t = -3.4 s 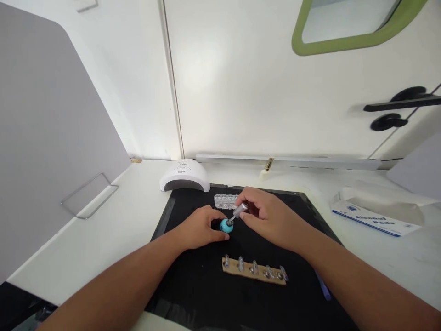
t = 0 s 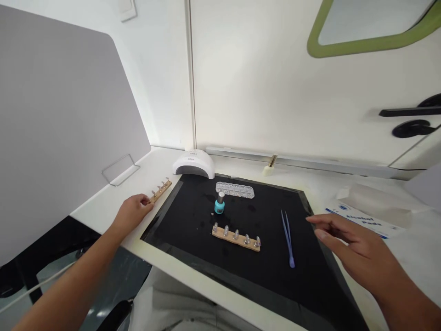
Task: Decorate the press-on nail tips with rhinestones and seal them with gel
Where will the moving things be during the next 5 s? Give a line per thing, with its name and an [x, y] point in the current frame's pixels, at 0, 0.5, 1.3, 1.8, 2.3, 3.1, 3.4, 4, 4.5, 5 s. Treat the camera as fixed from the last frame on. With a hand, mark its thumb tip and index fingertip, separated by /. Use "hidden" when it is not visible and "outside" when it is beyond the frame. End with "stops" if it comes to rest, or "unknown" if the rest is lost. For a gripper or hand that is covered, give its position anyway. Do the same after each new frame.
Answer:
silver polish cap with brush: [220, 198] [220, 198] [220, 198] [220, 198] [220, 198] [220, 198] [220, 198] [221, 201] [224, 195] [228, 191]
cardboard strip with nail tips: [160, 191] [187, 175] [187, 176] [188, 172] stops
left hand: [152, 202]/[149, 198] [190, 179]/[186, 175] [189, 180]/[186, 175] [192, 166]/[190, 161] unknown
right hand: [311, 227]/[308, 221] [308, 228]/[303, 225] [303, 227]/[299, 229] [303, 228]/[298, 230] [305, 226]/[301, 232] [301, 224]/[295, 221] [261, 206]/[257, 196] [220, 203]/[219, 201] [224, 194]/[224, 194] [229, 188]/[229, 190]

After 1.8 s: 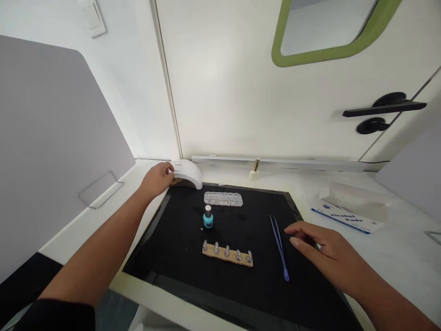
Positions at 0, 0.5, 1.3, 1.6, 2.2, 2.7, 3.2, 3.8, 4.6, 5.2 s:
silver polish cap with brush: [208, 211] [208, 211] [208, 211] [208, 211] [208, 214] [209, 208] [212, 203] [219, 226] [216, 237] [219, 236]
right hand: [288, 233]/[285, 235] [291, 231]/[288, 237] [286, 229]/[281, 227] [246, 216]/[241, 205] [206, 215]/[205, 214] [209, 206]/[209, 206] [213, 200]/[213, 201] [219, 221]/[220, 222] [217, 235]/[215, 231] [221, 234]/[217, 230]

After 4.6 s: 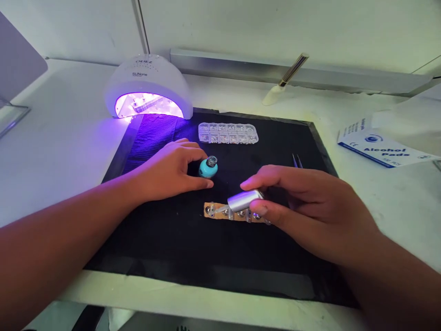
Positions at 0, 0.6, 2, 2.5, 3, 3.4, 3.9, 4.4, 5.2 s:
silver polish cap with brush: [243, 200] [245, 195] [245, 195] [247, 192] [249, 193] [248, 192] [247, 193] [248, 198] [246, 193]
right hand: [245, 197]/[241, 190] [250, 192]/[242, 187] [249, 192]/[243, 187] [250, 189]/[244, 184] [252, 190]/[246, 186] [251, 190]/[246, 186] [252, 190]/[247, 187] [253, 197]/[248, 192] [251, 192]/[246, 189]

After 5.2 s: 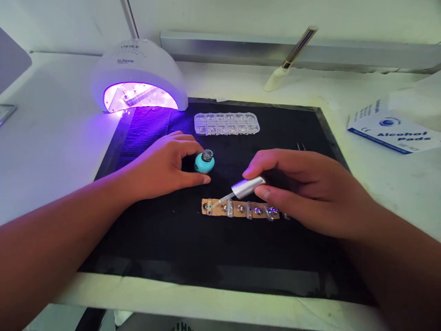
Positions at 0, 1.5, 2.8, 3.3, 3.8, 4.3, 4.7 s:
silver polish cap with brush: [247, 187] [245, 182] [294, 151] [280, 155] [274, 155] [230, 161] [257, 151]
right hand: [252, 185]/[246, 183] [248, 180]/[243, 177] [292, 150]/[292, 141] [294, 151]/[285, 146] [287, 152]/[277, 149] [231, 164]/[228, 156] [270, 146]/[257, 147]

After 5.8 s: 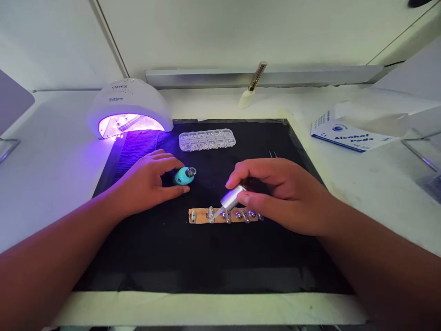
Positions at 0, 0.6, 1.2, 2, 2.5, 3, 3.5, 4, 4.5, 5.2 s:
right hand: [236, 191]/[231, 194] [236, 186]/[232, 189] [238, 181]/[234, 185] [236, 192]/[231, 194] [235, 189]/[230, 191] [236, 186]/[233, 188] [237, 187]/[232, 190] [236, 187]/[233, 190] [237, 185]/[234, 187] [237, 183]/[234, 185]

